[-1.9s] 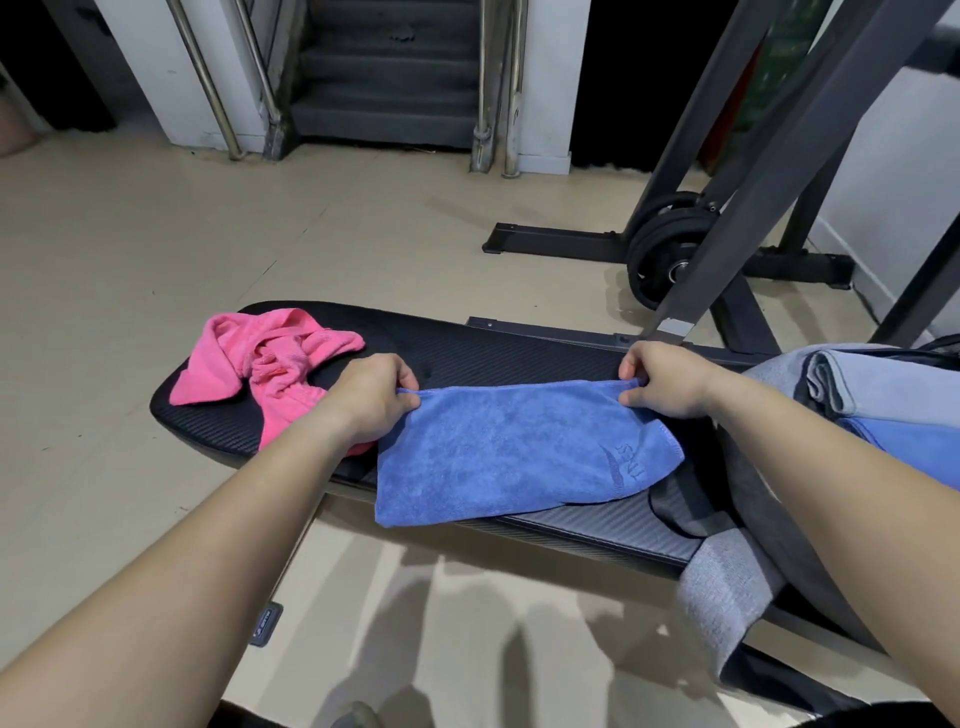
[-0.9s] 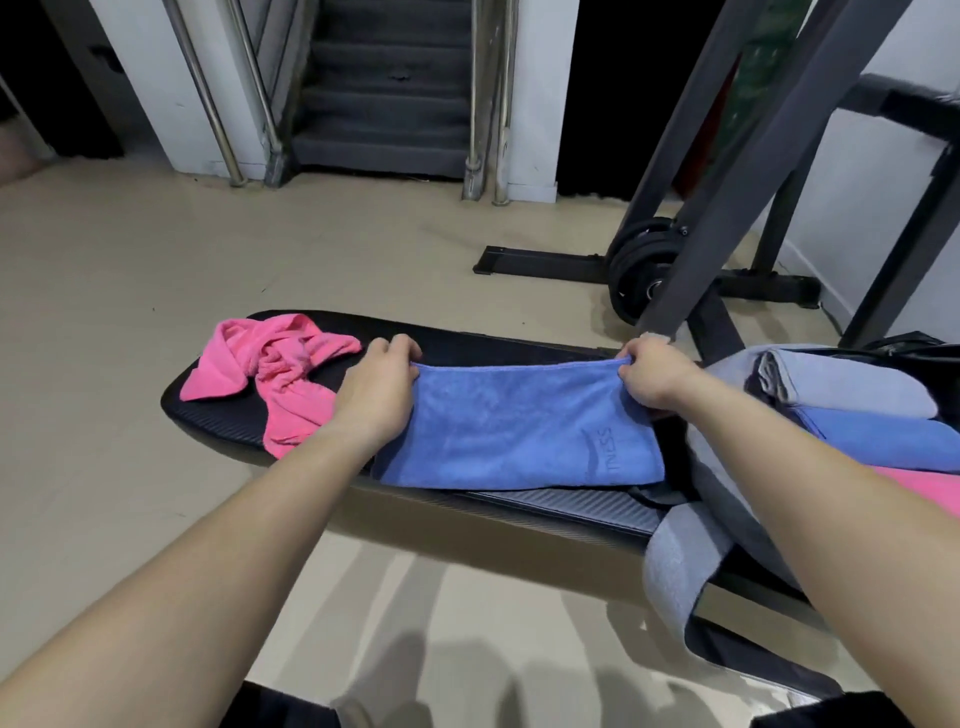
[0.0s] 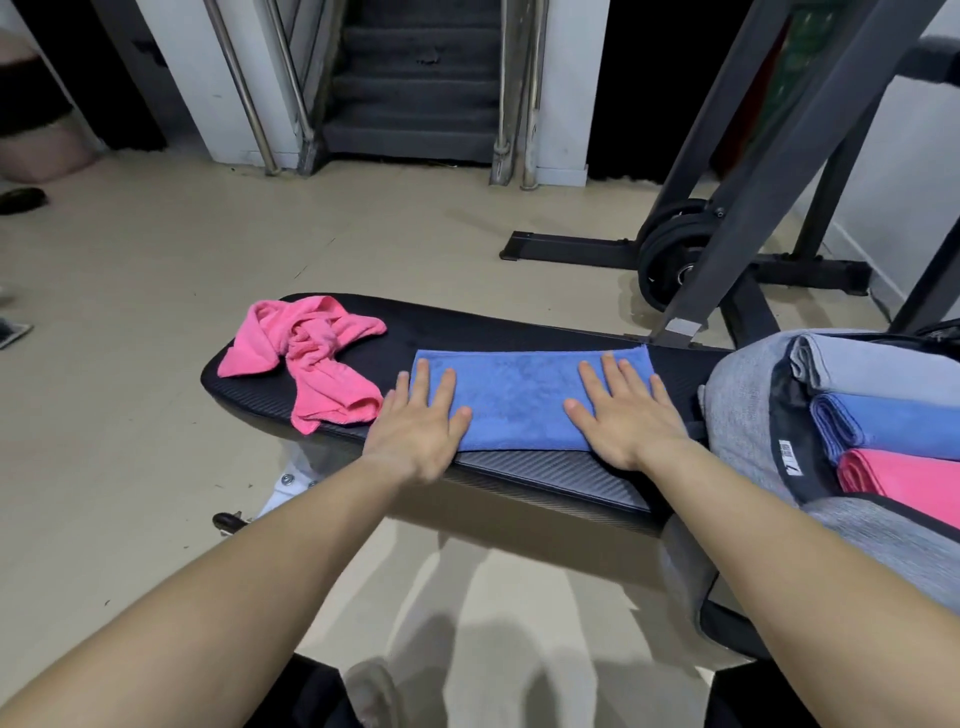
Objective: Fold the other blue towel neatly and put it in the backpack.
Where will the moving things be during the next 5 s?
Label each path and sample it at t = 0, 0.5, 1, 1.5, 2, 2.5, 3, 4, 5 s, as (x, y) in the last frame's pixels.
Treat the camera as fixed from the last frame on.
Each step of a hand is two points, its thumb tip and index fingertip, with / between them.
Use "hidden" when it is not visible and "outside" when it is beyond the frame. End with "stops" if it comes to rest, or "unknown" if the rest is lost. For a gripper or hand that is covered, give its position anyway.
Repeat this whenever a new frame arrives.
blue towel: (521, 399) (519, 398) (490, 379) (556, 420) (540, 386) (551, 397) (542, 422) (522, 443) (524, 415)
left hand: (461, 408)/(448, 369) (443, 397)/(411, 374) (462, 314)/(456, 293) (542, 371)/(557, 364) (613, 401)/(605, 391) (553, 415)/(534, 371) (526, 420)/(533, 383) (502, 416)/(483, 367) (476, 381)/(474, 365)
right hand: (569, 401)/(583, 363) (553, 423)/(535, 386) (483, 423)/(475, 388) (607, 438)/(607, 387) (629, 424)/(615, 398) (562, 407)/(565, 362) (547, 402)/(568, 389) (532, 411)/(529, 359) (570, 392)/(569, 374)

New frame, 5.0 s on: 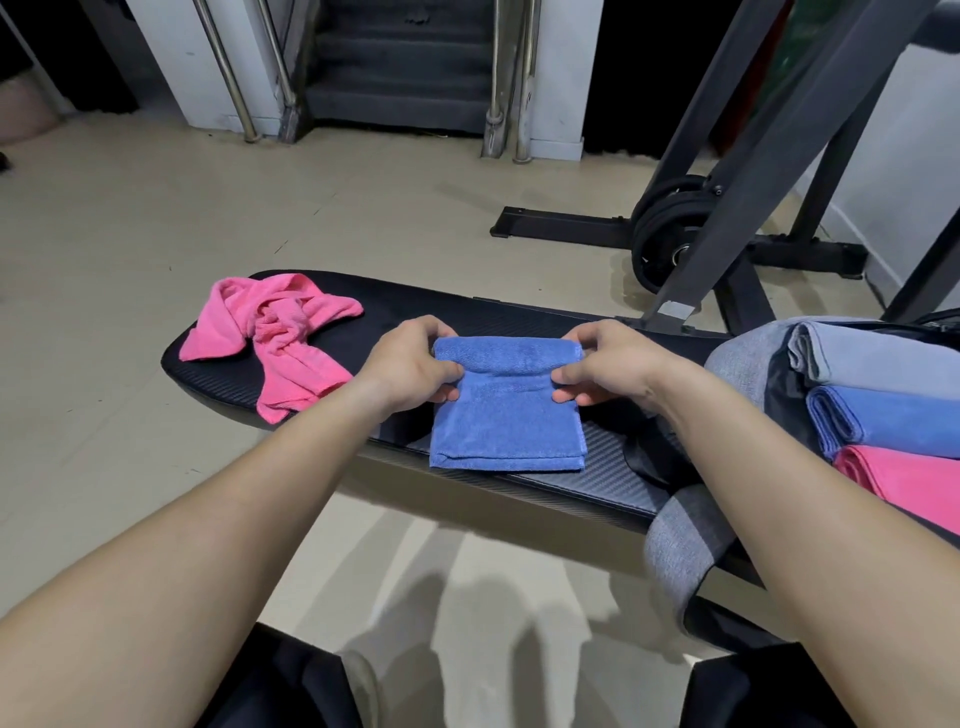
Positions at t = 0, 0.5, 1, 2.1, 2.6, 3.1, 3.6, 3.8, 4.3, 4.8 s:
blue towel: (507, 405) (507, 421) (518, 406) (521, 416) (518, 419) (546, 417) (880, 335) (888, 358) (871, 374) (853, 377)
left hand: (456, 369)/(454, 352) (439, 426)/(448, 406) (473, 436)/(460, 414) (517, 379)/(508, 363) (514, 383)/(508, 365) (542, 425)/(527, 396) (923, 328)/(871, 283) (916, 344)/(888, 309) (910, 357)/(916, 343) (889, 393)/(893, 348)
right hand: (556, 381)/(556, 363) (572, 424)/(567, 406) (556, 454)/(569, 416) (535, 373)/(538, 359) (526, 381)/(529, 361) (581, 445)/(593, 397) outside outside outside (946, 390)/(926, 350)

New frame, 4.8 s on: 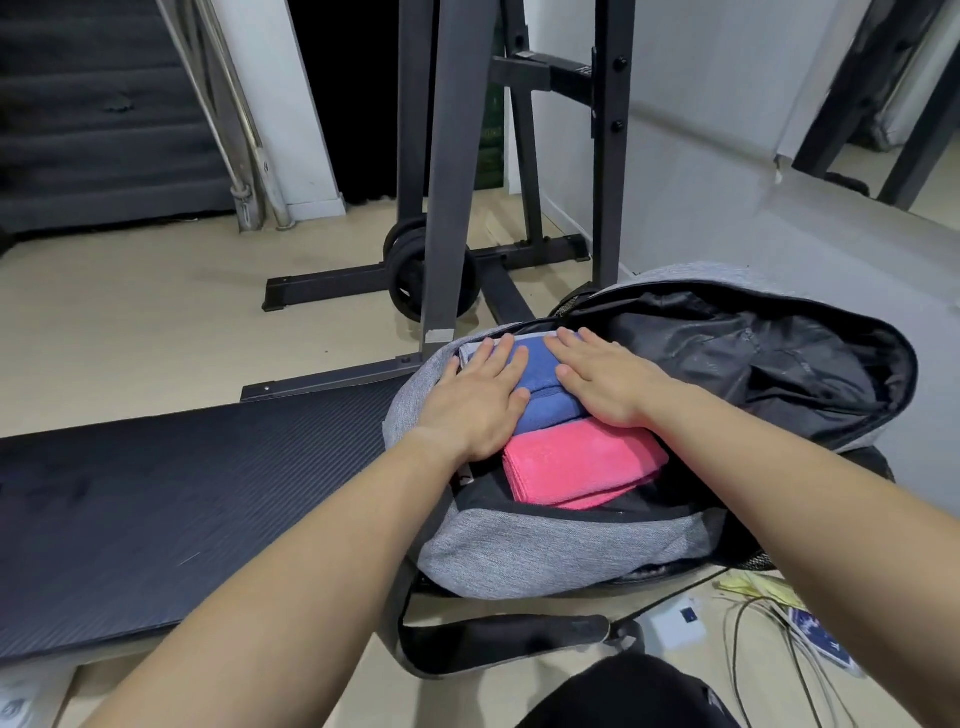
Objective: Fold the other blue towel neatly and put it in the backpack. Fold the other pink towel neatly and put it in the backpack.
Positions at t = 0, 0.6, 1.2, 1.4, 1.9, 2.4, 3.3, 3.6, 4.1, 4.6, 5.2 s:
blue towel: (538, 363) (553, 347) stops
pink towel: outside outside outside outside outside outside (91, 494) (132, 528) (200, 492) (187, 520) (180, 500)
left hand: (522, 383)/(522, 343) (295, 433)/(293, 390) outside outside outside (93, 575)/(92, 505) outside (46, 497)/(49, 487) (120, 505)/(120, 509) (157, 471)/(160, 476) (71, 504)/(75, 498)
right hand: (562, 365)/(550, 334) (385, 400)/(395, 366) outside outside outside (75, 527)/(100, 549) (222, 425)/(230, 437) (143, 537)/(165, 460) (248, 397)/(240, 405) (136, 489)/(139, 468) (208, 454)/(204, 414)

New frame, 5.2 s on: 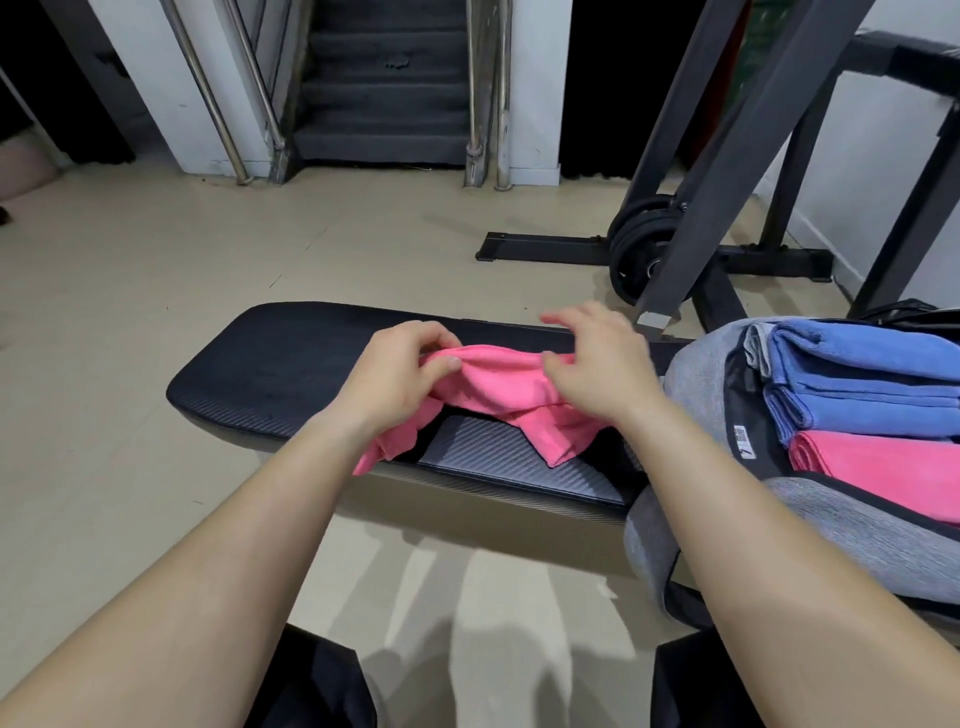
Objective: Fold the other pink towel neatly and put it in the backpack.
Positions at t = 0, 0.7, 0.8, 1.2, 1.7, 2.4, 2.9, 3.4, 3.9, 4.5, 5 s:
pink towel: (487, 386) (481, 369) (482, 373) (473, 380) (478, 379) (482, 404) (488, 385) (504, 412) (505, 389) (497, 407) (498, 410)
left hand: (456, 360)/(461, 356) (398, 356)/(418, 349) (394, 364)/(416, 345) (396, 357)/(410, 357) (411, 361)/(410, 361) (480, 370)/(487, 360) (392, 335)/(400, 333) (522, 380)/(530, 350) (480, 347)/(463, 339) (489, 366)/(503, 354) (509, 359)/(503, 352)
right hand: (547, 354)/(541, 322) (562, 319)/(564, 326) (566, 326)/(567, 334) (551, 336)/(546, 342) (585, 324)/(578, 327) (482, 349)/(476, 358) (581, 362)/(591, 367) (513, 365)/(513, 369) (561, 332)/(566, 333) (514, 350)/(519, 356) (518, 355)/(511, 353)

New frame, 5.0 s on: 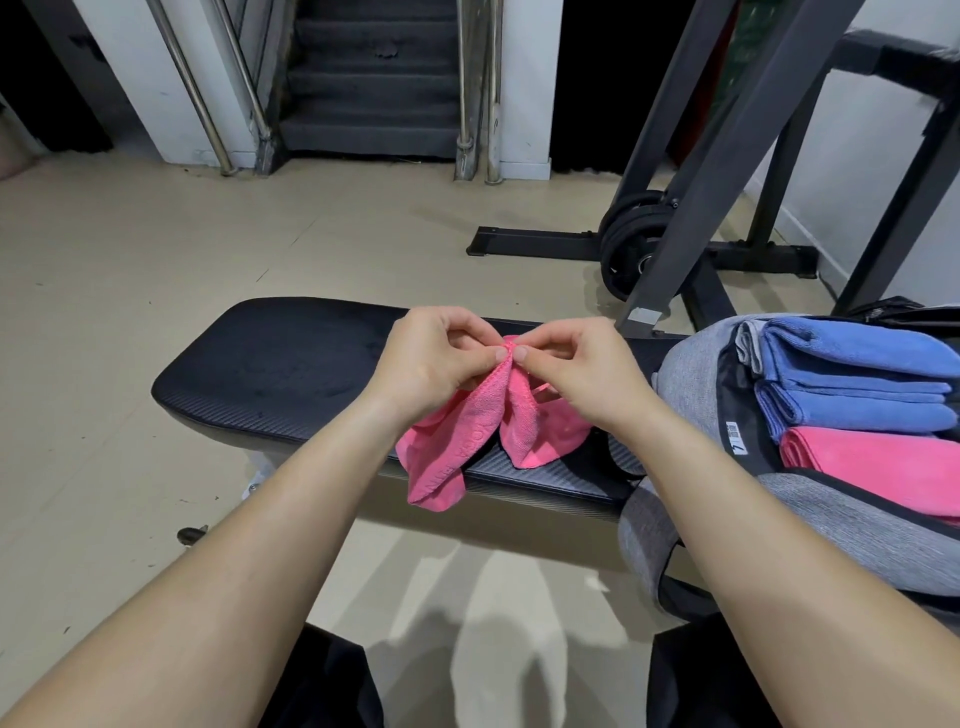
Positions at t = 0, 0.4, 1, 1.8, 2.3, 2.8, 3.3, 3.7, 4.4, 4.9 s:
pink towel: (495, 408) (497, 413) (580, 318) (529, 369) (498, 276) (500, 260) (485, 189) (495, 332) (476, 402) (484, 392)
left hand: (505, 357)/(499, 350) (519, 355)/(506, 356) (489, 377)/(466, 373) (386, 312)/(388, 315) (321, 106)/(331, 105) (268, 89)/(284, 96) (307, 64)/(324, 72) (356, 342)/(364, 347) (357, 354)/(357, 351) (401, 337)/(402, 336)
right hand: (514, 353)/(507, 351) (513, 362)/(516, 358) (640, 71)/(634, 82) (663, 184)/(656, 197) (722, 102)/(714, 116) outside (680, 32)/(665, 54) (626, 307)/(626, 322) (601, 369)/(605, 377) (588, 354)/(589, 364)

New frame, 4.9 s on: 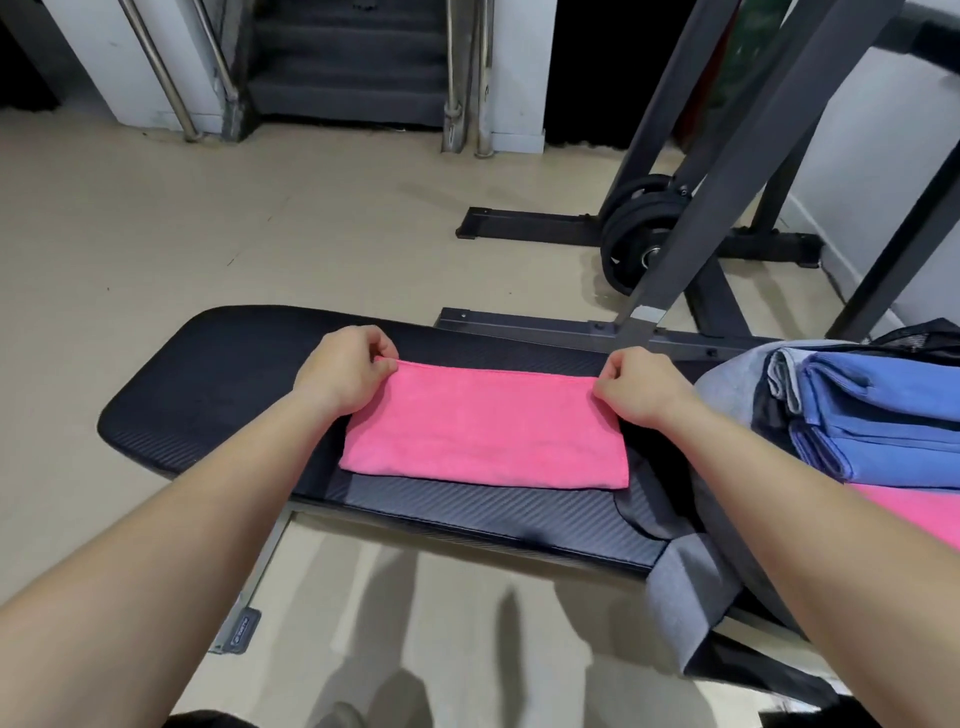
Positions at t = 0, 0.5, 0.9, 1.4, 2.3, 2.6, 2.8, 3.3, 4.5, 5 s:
pink towel: (486, 428) (484, 433) (480, 437) (463, 448) (501, 462) (520, 456) (528, 454) (524, 450) (477, 461) (489, 500)
left hand: (390, 363)/(392, 364) (378, 372)/(377, 364) (453, 437)/(437, 385) (386, 430)/(317, 421) (494, 435)/(496, 429) (507, 431)/(503, 421) (524, 444)/(520, 433) (524, 527)/(514, 470) (443, 458)/(439, 443) (461, 419)/(467, 418)
right hand: (604, 385)/(604, 396) (554, 381)/(565, 351) (500, 438)/(524, 381) (492, 477)/(528, 408) (567, 409)/(557, 390) (561, 380)/(563, 422) (543, 380)/(548, 406) (557, 426)/(567, 385) (491, 468)/(480, 420) (493, 450)/(498, 400)

